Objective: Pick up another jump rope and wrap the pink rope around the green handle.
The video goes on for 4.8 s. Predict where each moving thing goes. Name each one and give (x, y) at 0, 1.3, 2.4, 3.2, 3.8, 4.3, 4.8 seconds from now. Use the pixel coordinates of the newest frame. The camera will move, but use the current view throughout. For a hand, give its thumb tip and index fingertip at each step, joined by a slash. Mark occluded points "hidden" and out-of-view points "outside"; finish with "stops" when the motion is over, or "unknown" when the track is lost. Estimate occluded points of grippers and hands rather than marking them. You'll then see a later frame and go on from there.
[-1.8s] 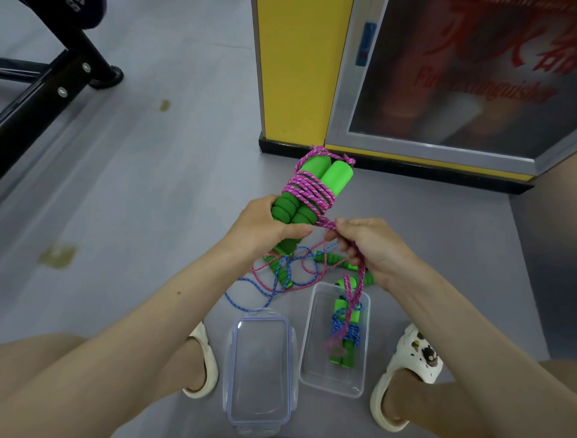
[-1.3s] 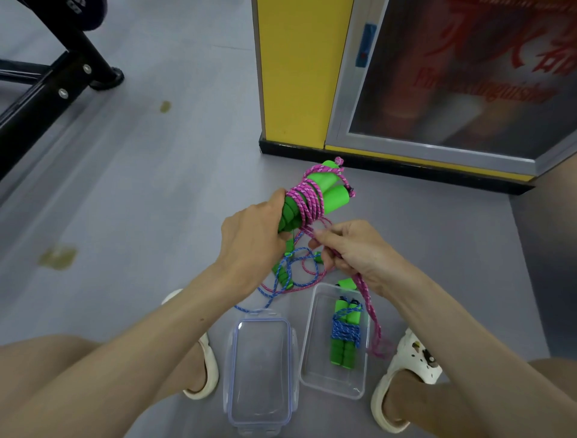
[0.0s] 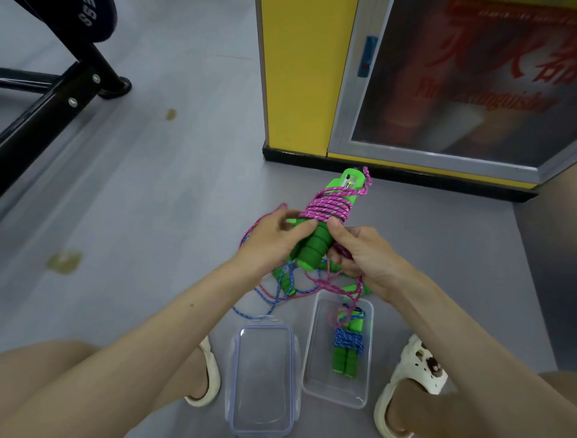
pink jump rope with green handles: (325, 211) (322, 213) (320, 217) (232, 201) (218, 196) (201, 194) (200, 197)
left hand: (315, 219)/(311, 215) (283, 251)/(288, 208) (316, 234)/(313, 228) (236, 212)/(230, 209) (223, 207)/(213, 202) (208, 203)/(197, 199) (210, 204)/(198, 200)
right hand: (327, 216)/(328, 250) (312, 237)/(306, 253) (312, 239)/(315, 258) (344, 248)/(343, 260) (374, 229)/(373, 246) (381, 259)/(384, 250) (406, 264)/(397, 251)

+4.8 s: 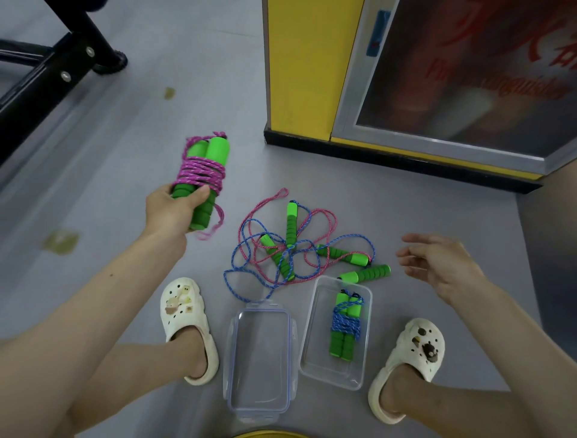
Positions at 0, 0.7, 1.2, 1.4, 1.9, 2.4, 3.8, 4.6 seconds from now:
pink jump rope with green handles: (200, 177) (315, 195) (317, 197) (329, 212) (347, 207) (325, 206) (327, 217) (326, 219)
left hand: (211, 185)/(199, 180) (316, 211)/(306, 201) (315, 214)/(302, 185) (301, 241)/(305, 201) (339, 249)/(333, 205) (332, 243)/(317, 205) (279, 238)/(319, 203) (328, 204)/(302, 165)
right hand: (410, 252)/(401, 238) (332, 231)/(326, 214) (322, 233)/(319, 247) (324, 233)/(319, 249) (333, 210)/(339, 240) (327, 218)/(323, 245) (342, 223)/(342, 247) (338, 205)/(341, 227)

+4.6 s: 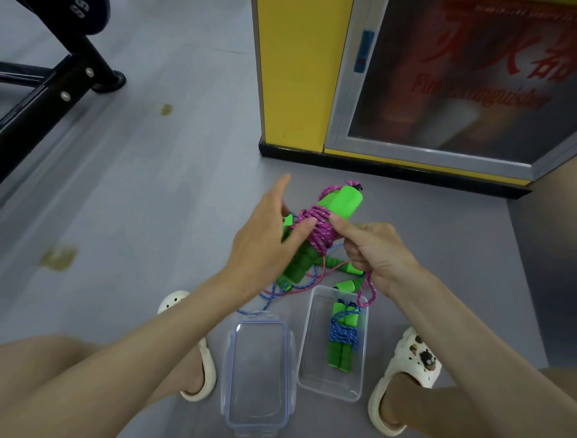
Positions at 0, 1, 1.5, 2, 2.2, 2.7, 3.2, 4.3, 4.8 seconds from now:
pink jump rope with green handles: (316, 230) (312, 227) (305, 228) (298, 227) (302, 224) (305, 227) (324, 228) (329, 238) (315, 236)
left hand: (317, 216)/(292, 179) (282, 262)/(291, 210) (323, 222)/(299, 203) (321, 245)/(294, 215) (322, 239)/(292, 203) (307, 250)/(285, 200) (332, 255)/(318, 211) (337, 271)/(333, 240) (335, 230)/(315, 209)
right hand: (328, 216)/(331, 237) (313, 227)/(312, 250) (316, 218)/(319, 242) (314, 232)/(315, 239) (318, 230)/(319, 235) (325, 230)/(323, 241) (350, 197)/(345, 228) (349, 200)/(328, 226) (332, 197)/(335, 233)

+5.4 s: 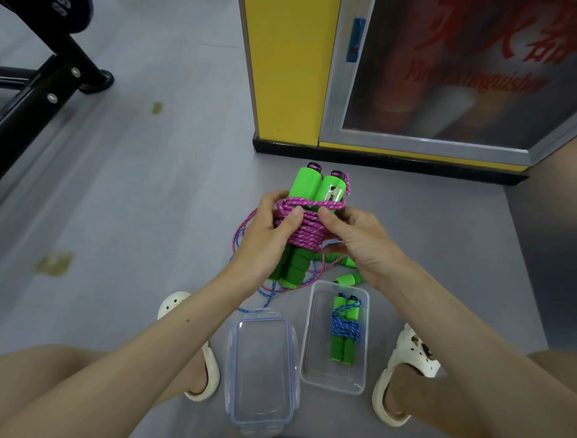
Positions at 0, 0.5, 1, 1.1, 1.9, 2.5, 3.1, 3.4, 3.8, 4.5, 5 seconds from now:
pink jump rope with green handles: (305, 226) (315, 214) (310, 217) (307, 220) (301, 221) (302, 224) (292, 227) (293, 222) (302, 228) (304, 230) (299, 234)
left hand: (301, 205)/(296, 192) (295, 195)/(299, 201) (288, 201)/(314, 217) (285, 203)/(305, 218) (314, 224)/(312, 224) (314, 232)/(306, 222) (312, 216)/(298, 214) (308, 208)/(306, 216) (315, 214)/(315, 224) (322, 225)/(308, 218) (300, 223)/(304, 220)
right hand: (314, 209)/(311, 216) (334, 197)/(315, 206) (327, 198)/(312, 205) (322, 202)/(315, 208) (314, 212)/(314, 208) (335, 212)/(334, 231) (316, 234)/(313, 241) (338, 222)/(332, 226) (354, 213)/(348, 222) (318, 223)/(320, 221) (317, 223)/(307, 220)

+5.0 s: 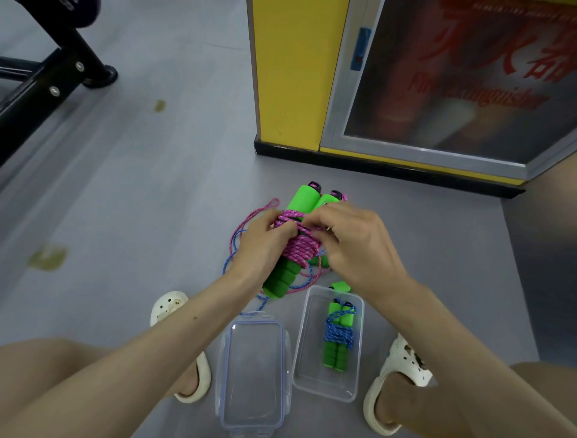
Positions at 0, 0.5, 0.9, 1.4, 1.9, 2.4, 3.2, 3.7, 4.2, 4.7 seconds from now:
left hand: (299, 229)/(303, 225) (305, 230)/(301, 227) (296, 231)/(296, 226) (295, 227)/(297, 211) (293, 232)/(298, 211) (309, 230)/(312, 216) (293, 237)/(302, 238) (324, 241)/(314, 228) (305, 242)/(299, 235) (302, 240)/(304, 236)
right hand: (316, 229)/(306, 226) (306, 238)/(303, 225) (300, 243)/(305, 233) (298, 245)/(307, 234) (296, 240)/(300, 232) (313, 223)/(320, 225) (297, 244)/(302, 241) (323, 238)/(324, 234) (310, 243)/(305, 236) (310, 246)/(303, 231)

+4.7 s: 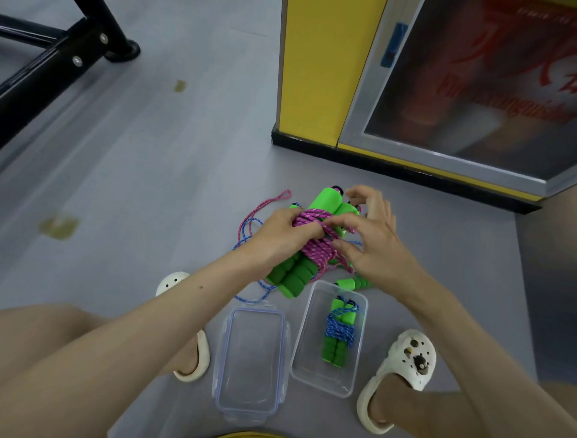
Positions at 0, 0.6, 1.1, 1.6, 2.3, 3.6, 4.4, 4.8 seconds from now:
pink jump rope with green handles: (315, 238) (313, 222) (314, 224) (315, 233) (313, 237) (315, 236) (330, 241) (313, 237)
left hand: (321, 232)/(323, 229) (315, 211)/(321, 216) (314, 212)/(322, 217) (318, 223)/(325, 224) (322, 226)/(326, 224) (330, 216)/(324, 225) (342, 234)/(338, 238) (324, 230)/(318, 237)
right hand: (329, 239)/(323, 224) (344, 241)/(343, 225) (333, 239)/(333, 229) (332, 231)/(331, 228) (319, 236)/(325, 230) (333, 240)/(327, 231) (353, 229)/(353, 229) (333, 236)/(325, 222)

